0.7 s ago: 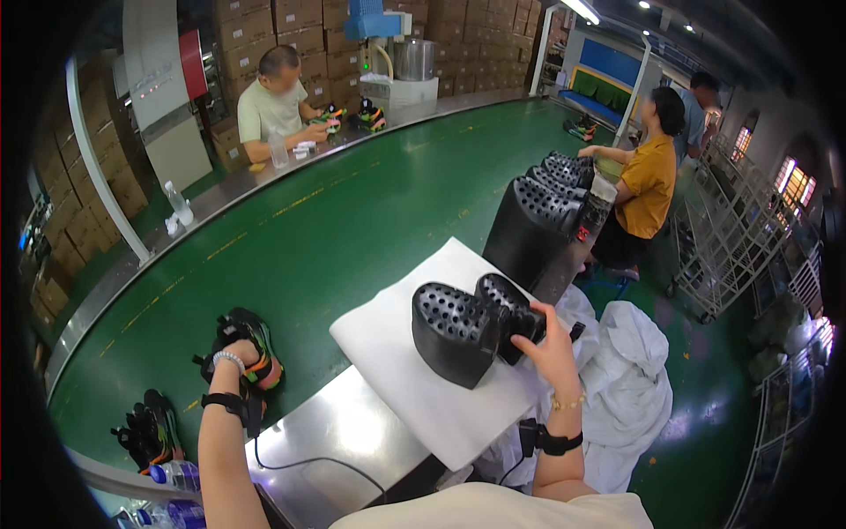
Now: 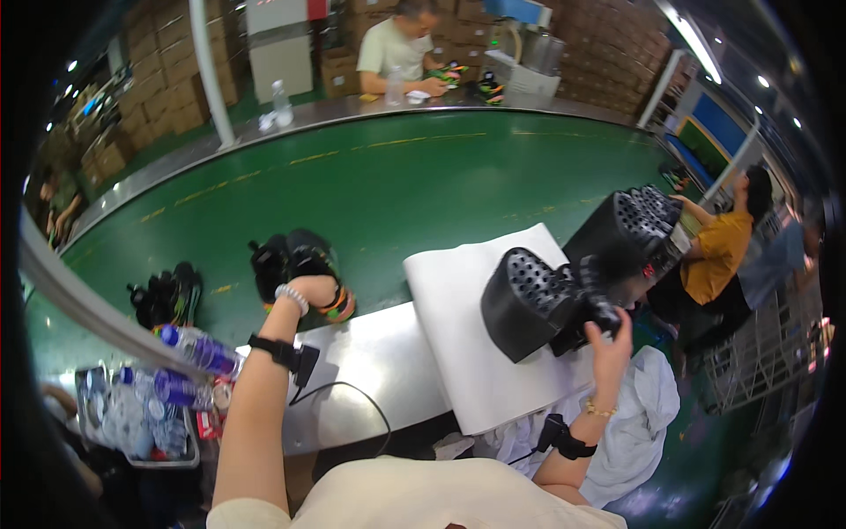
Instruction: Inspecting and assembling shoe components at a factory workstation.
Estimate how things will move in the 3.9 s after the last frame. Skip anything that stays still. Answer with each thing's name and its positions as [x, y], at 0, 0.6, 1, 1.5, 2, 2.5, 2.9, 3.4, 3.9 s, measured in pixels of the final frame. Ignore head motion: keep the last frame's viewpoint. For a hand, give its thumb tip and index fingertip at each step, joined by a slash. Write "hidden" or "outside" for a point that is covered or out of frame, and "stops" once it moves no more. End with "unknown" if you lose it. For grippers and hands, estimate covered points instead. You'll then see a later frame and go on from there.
black sneaker with orange and green heel: [271, 270] [192, 312] [192, 312] [192, 312] [192, 312] [192, 312] [192, 312] [212, 308] [210, 309]
black sneaker with orange and green heel: [319, 270] [297, 282] [290, 288] [283, 282] [279, 281] [270, 285] [267, 289] [285, 280] [270, 281]
black perforated shoe insert: [598, 311] [317, 278] [286, 277] hidden hidden hidden hidden hidden hidden
left hand: [328, 297]/[324, 299] [309, 311]/[309, 301] [309, 327]/[300, 304] [308, 323]/[300, 305] [303, 321]/[292, 312] [294, 325]/[286, 313] [236, 322]/[227, 311] [273, 367]/[267, 356] [252, 332]/[247, 321]
right hand: [591, 325]/[615, 309] [333, 293]/[355, 268] [292, 289]/[313, 268] [292, 292]/[299, 284] [289, 290]/[294, 278] [281, 286]/[282, 279] [274, 297]/[283, 290] [309, 373]/[298, 342] [290, 389]/[292, 383]

